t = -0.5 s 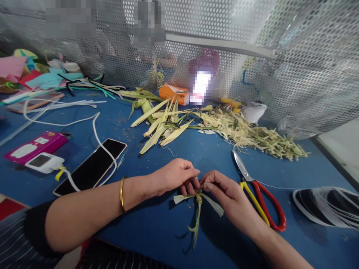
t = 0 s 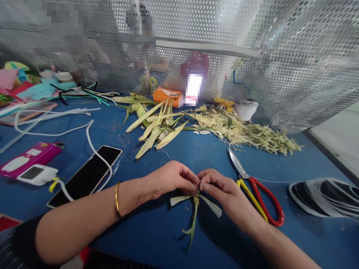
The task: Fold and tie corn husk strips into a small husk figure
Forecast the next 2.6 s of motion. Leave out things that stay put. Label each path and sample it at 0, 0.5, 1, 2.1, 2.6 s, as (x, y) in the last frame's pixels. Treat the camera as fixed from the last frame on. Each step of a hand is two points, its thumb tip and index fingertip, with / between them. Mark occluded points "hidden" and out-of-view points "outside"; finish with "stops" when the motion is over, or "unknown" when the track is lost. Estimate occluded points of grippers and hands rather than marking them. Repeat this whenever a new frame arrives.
left hand: (200, 192)/(202, 186) (202, 190)/(200, 188) (201, 186)/(198, 185) (190, 181)/(196, 185) (197, 180)/(197, 186)
right hand: (201, 182)/(203, 192) (204, 180)/(201, 179) (203, 177)/(207, 179) (204, 181)/(197, 178) (205, 180)/(202, 185)

